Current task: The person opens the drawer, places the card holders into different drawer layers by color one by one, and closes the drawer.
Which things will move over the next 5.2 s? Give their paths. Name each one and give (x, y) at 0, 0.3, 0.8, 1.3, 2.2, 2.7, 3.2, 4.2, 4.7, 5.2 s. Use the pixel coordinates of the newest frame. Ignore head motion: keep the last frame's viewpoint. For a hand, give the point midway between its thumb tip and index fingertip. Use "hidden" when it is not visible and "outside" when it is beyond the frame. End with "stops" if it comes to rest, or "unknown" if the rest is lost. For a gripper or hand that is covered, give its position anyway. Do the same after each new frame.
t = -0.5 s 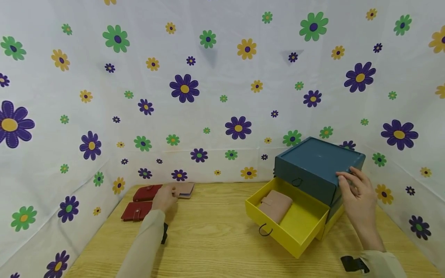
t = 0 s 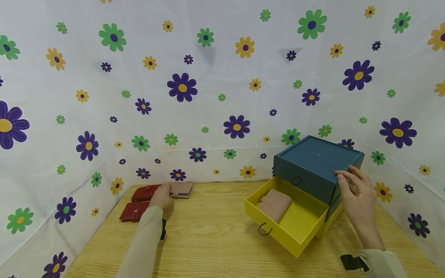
pink card holder: (181, 188) (180, 188) (183, 188) (184, 188) (186, 192) (187, 193) (186, 193) (187, 196) (190, 193) (200, 185)
left hand: (167, 190) (169, 191) (174, 193) (177, 190) (180, 197) (180, 198) (180, 198) (179, 198) (182, 193) (191, 189)

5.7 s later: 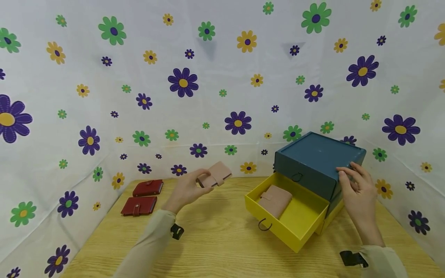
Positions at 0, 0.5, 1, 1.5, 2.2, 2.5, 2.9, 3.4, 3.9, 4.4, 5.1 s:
pink card holder: (216, 175) (233, 174) (249, 179) (265, 183) (280, 193) (286, 196) (292, 199) (296, 203) (301, 206) (300, 212) (298, 214)
left hand: (206, 179) (221, 179) (235, 182) (250, 186) (263, 195) (268, 197) (274, 199) (280, 203) (288, 205) (283, 198) (273, 193)

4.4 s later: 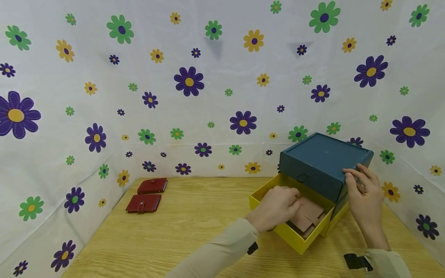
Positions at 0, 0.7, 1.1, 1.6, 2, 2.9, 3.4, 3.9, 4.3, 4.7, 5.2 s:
yellow drawer with pink card holders: (292, 222) (292, 222) (292, 222) (292, 222) (292, 222) (292, 215) (292, 214) (292, 214) (292, 213) (293, 212) (296, 209)
left hand: (288, 199) (278, 193) (271, 195) (265, 203) (263, 209) (261, 224) (260, 227) (261, 226) (263, 225) (266, 221) (271, 216)

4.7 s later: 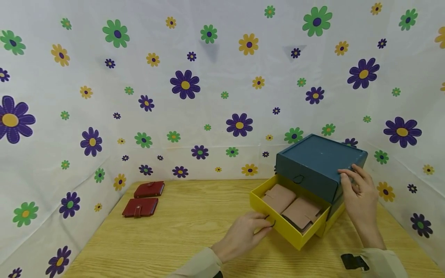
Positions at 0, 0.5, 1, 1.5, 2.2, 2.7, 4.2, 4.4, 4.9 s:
yellow drawer with pink card holders: (289, 212) (292, 210) (295, 206) (297, 205) (300, 202) (302, 201) stops
left hand: (263, 222) (268, 217) (275, 211) (279, 208) (285, 204) (288, 201) (281, 208) (282, 209) (284, 213)

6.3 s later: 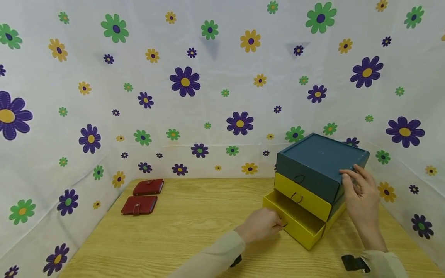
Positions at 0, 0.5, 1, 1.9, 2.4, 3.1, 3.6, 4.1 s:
empty yellow drawer: (295, 220) (291, 223) (288, 225) (285, 227) stops
left hand: (270, 223) (264, 228) (259, 234) (252, 239) (251, 234) (219, 217) (193, 208) (169, 201)

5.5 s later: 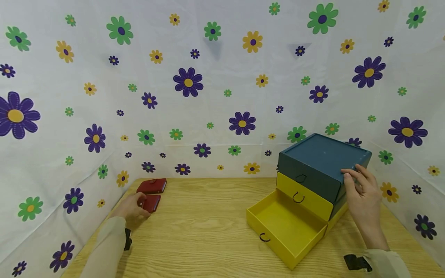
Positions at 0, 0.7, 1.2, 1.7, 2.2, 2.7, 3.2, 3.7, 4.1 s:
red card holder: (148, 203) (151, 204) (151, 204) (153, 204) (155, 204) (167, 198) (184, 192) (201, 187) (219, 187)
left hand: (146, 202) (146, 204) (146, 206) (148, 204) (151, 202) (161, 200) (178, 193) (193, 189) (210, 190)

